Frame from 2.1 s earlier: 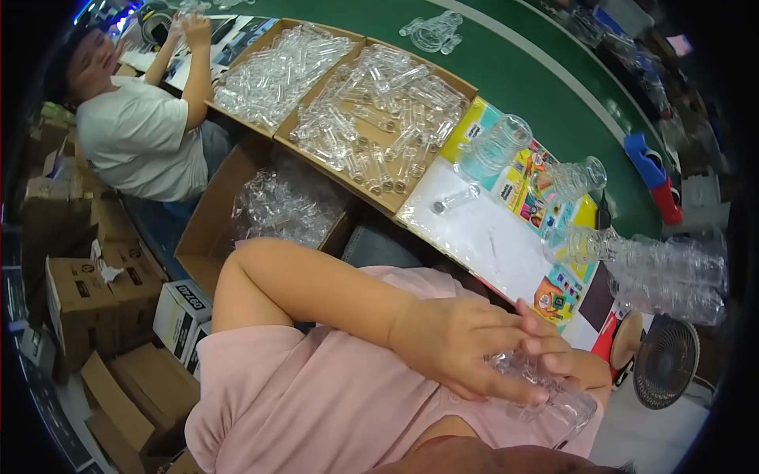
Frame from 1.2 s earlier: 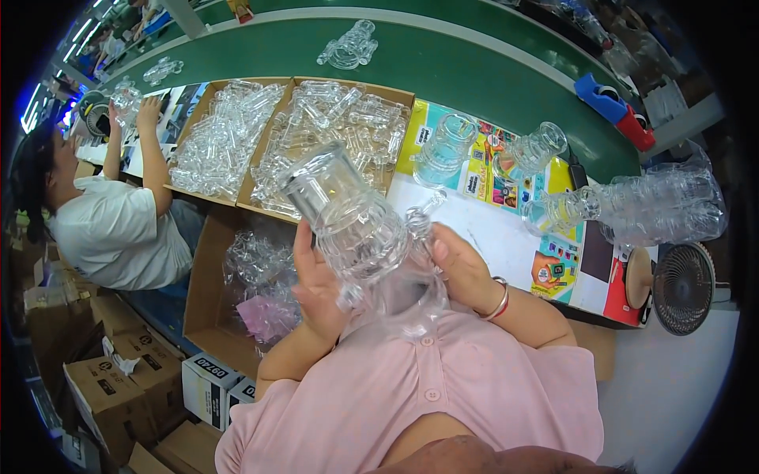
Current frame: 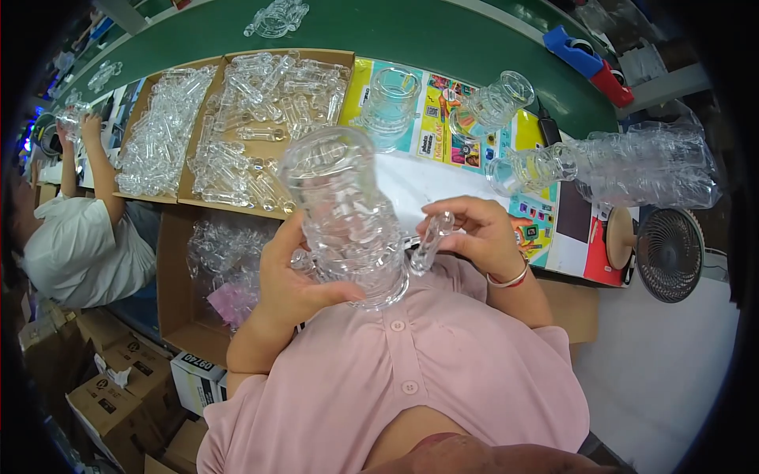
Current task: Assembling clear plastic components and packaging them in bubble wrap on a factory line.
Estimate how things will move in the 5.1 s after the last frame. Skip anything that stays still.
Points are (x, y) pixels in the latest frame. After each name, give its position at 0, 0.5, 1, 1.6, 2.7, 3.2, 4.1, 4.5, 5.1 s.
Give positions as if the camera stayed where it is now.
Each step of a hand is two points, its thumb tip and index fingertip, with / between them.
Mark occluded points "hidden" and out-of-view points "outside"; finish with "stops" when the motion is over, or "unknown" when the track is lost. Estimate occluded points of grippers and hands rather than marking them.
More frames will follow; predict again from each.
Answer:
clear plastic robot-shaped body: (346, 219) (382, 219) (450, 363) (363, 240) (380, 190) outside (400, 24) stops
small clear plastic arm piece: (431, 243) (444, 257) (433, 263) (419, 270) (442, 211) outside (424, 39) stops
small clear plastic arm piece: hidden hidden hidden hidden hidden hidden hidden (171, 129) (309, 284)
left hand: (362, 296)/(328, 203) (391, 291)/(361, 202) (421, 387)/(465, 312) (332, 240)/(355, 207) (363, 272)/(342, 185) outside (184, 94)/(172, 86) (190, 116)/(136, 102) (303, 290)/(290, 272)
right hand: (438, 244)/(428, 211) (442, 270)/(434, 221) (511, 365)/(431, 328) (425, 173)/(373, 185) (425, 233)/(410, 216) (469, 236)/(473, 215) (470, 234)/(473, 220) (474, 228)/(477, 216) (482, 229)/(483, 213)

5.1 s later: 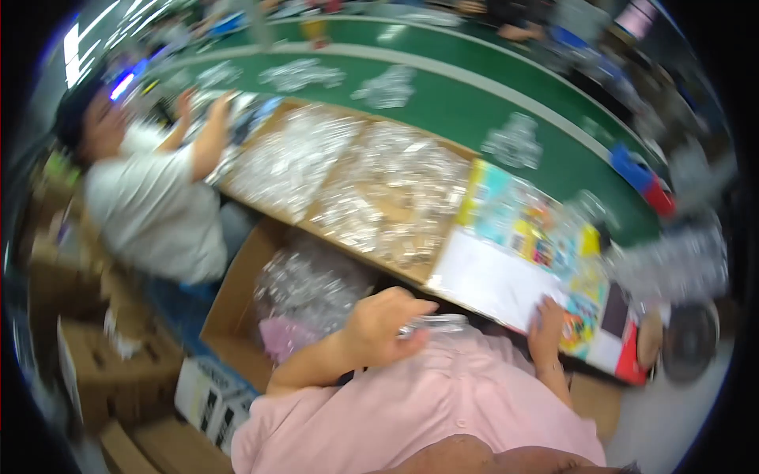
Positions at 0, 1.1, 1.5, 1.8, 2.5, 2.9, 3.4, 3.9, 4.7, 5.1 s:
small clear plastic arm piece: (433, 325) (481, 297) (495, 266) (494, 269) (508, 287) (509, 289) (511, 289) (504, 290) (495, 327) (492, 324)
black glue bottle with nozzle: hidden (597, 234) (609, 239) (671, 255) (602, 283) (612, 302) (607, 299) (607, 292) (593, 327) (585, 333)
left hand: (422, 330)/(424, 311) (468, 305)/(473, 284) (479, 281)/(475, 252) (480, 290)/(472, 262) (493, 312)/(480, 288) (491, 317)/(481, 288) (494, 318)/(488, 290) (489, 316)/(490, 294) (494, 311)/(496, 277) (492, 319)/(492, 283)
right hand: (539, 321)/(542, 307) (583, 246)/(601, 238) (603, 242)/(611, 243) (672, 276)/(666, 264) (617, 279)/(598, 251) (594, 334)/(597, 281) (588, 320)/(594, 277) (586, 314)/(593, 279) (548, 373)/(592, 350) (544, 390)/(586, 358)

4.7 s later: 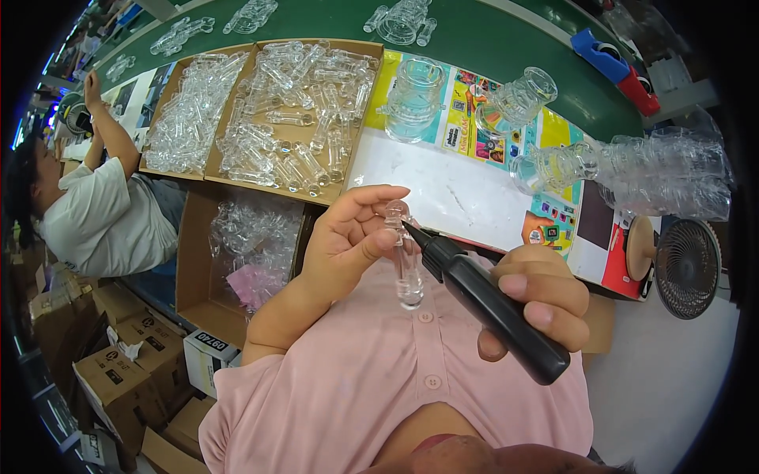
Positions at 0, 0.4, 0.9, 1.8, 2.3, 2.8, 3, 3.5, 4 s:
small clear plastic arm piece: (404, 255) (398, 253) (399, 238) (409, 181) (412, 162) stops
small clear plastic arm piece: hidden hidden hidden hidden hidden (401, 191) (436, 202) (454, 200) (450, 198)
black glue bottle with nozzle: (492, 306) (481, 312) (512, 272) (536, 180) (514, 179) (513, 184) (531, 196) (558, 252) (552, 230)
left hand: (394, 236)/(397, 188) (392, 248)/(391, 198) (393, 248)/(386, 204) (431, 174)/(432, 157) (322, 145)/(309, 126) (385, 210)/(376, 181) (417, 229)/(411, 197) (434, 242)/(422, 208) (425, 237)/(426, 213)
right hand: (466, 333)/(531, 312) (462, 356)/(519, 324) (498, 327)/(556, 240) (556, 162)/(530, 149) (539, 162)/(512, 151) (552, 172)/(524, 157) (580, 190)/(544, 163) (579, 277)/(600, 203) (586, 238)/(574, 182)

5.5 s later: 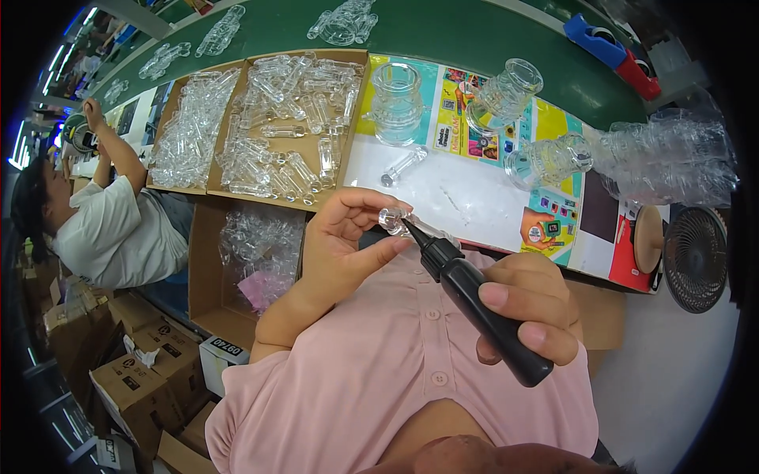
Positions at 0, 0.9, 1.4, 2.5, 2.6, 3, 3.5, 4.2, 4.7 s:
clear plastic robot-shaped body: (548, 161) (548, 161) (548, 161) (538, 200) (529, 203) (531, 329) (452, 202) (364, 182) (354, 214)
small clear plastic arm piece: (409, 228) (398, 222) (446, 220) (495, 229) (493, 229) (485, 237) (475, 247) hidden hidden
black glue bottle with nozzle: (484, 308) (611, 146) (570, 127) stops
left hand: (405, 246)/(388, 200) (421, 224)/(421, 185) (490, 206)/(485, 190) (516, 277)/(486, 169) (507, 283)/(490, 181) (474, 327)/(504, 259) (463, 270)/(440, 194) (417, 278)/(375, 189) (321, 233)/(335, 186)
right hand: (482, 330)/(528, 328) (620, 160)/(606, 142) (586, 183)/(577, 169) (560, 254)/(561, 215) (550, 259)/(556, 221) (618, 307)/(597, 224) (500, 154)/(457, 157) (435, 261)/(470, 206) (404, 250)/(386, 210)

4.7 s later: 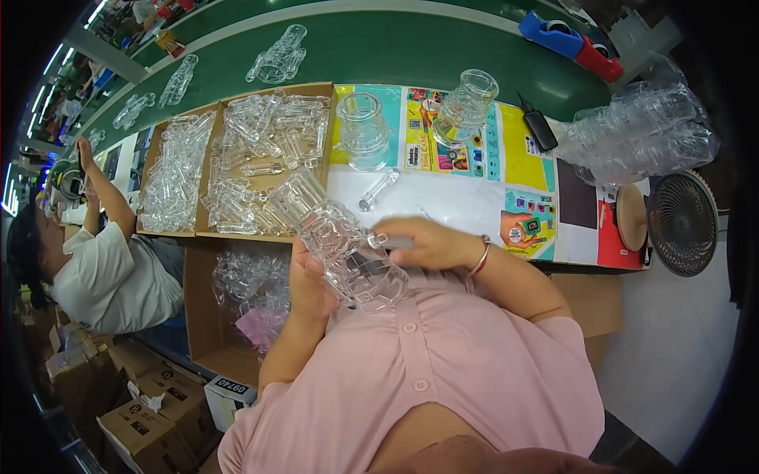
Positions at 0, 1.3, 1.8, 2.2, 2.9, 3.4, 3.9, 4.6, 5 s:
clear plastic robot-shaped body: (338, 241) (395, 237) (440, 265) (386, 221) (424, 300) (534, 24) (441, 43) stops
small clear plastic arm piece: (379, 190) (461, 268) (459, 251) (457, 234) (486, 259) (481, 138) (466, 55) stops
small clear plastic arm piece: hidden (352, 276) (350, 271) (348, 268) hidden hidden (419, 48) stops
left hand: (309, 261)/(318, 216) (401, 302)/(362, 215) (438, 332)/(438, 258) (414, 291)/(367, 207) (423, 304)/(423, 247) (512, 361)/(540, 336) (233, 206)/(230, 197) (197, 146)/(196, 143) (362, 241)/(357, 206)
right hand: (390, 269)/(369, 234) (470, 282)/(443, 219) (458, 238)/(426, 220) (471, 242)/(460, 211) (470, 288)/(456, 231) (562, 67)/(548, 66) (489, 66)/(491, 66) (558, 175)/(561, 169) (537, 135)/(553, 140)

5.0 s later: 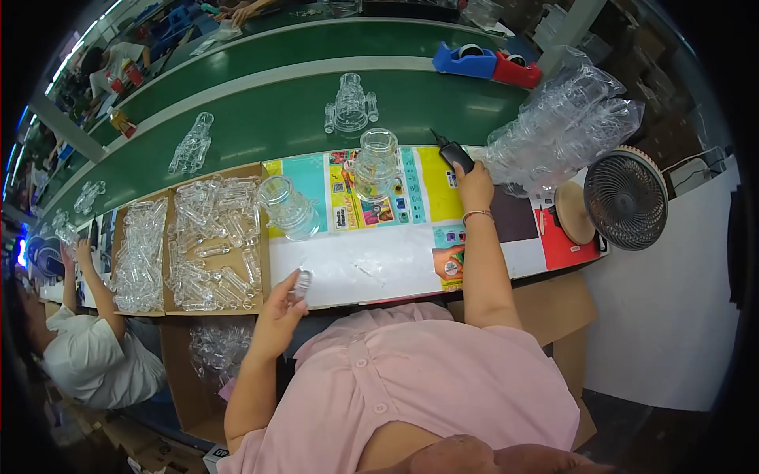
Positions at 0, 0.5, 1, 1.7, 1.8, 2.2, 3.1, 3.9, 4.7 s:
small clear plastic arm piece: (300, 287) (332, 262) (347, 261) (340, 255) (334, 254) (353, 264) (355, 272) (341, 281) (337, 304)
black glue bottle with nozzle: (454, 156) (447, 155) (502, 186) (474, 230) (472, 230) (430, 248) (404, 296) (399, 329) (399, 346)
left hand: (304, 303)/(295, 273) (325, 277)/(316, 259) (334, 281)/(329, 264) (342, 265)/(335, 244) (333, 270)/(323, 252) (344, 285)/(335, 261) (346, 304)/(332, 285) (343, 303)/(335, 279) (346, 321)/(325, 283)
right hand: (456, 164)/(474, 165) (444, 161)/(465, 157) (533, 201)/(513, 187) (503, 209)/(485, 216) (505, 209)/(487, 213) (482, 225)/(454, 214) (441, 293)/(442, 246) (421, 356)/(439, 305) (425, 385)/(445, 333)

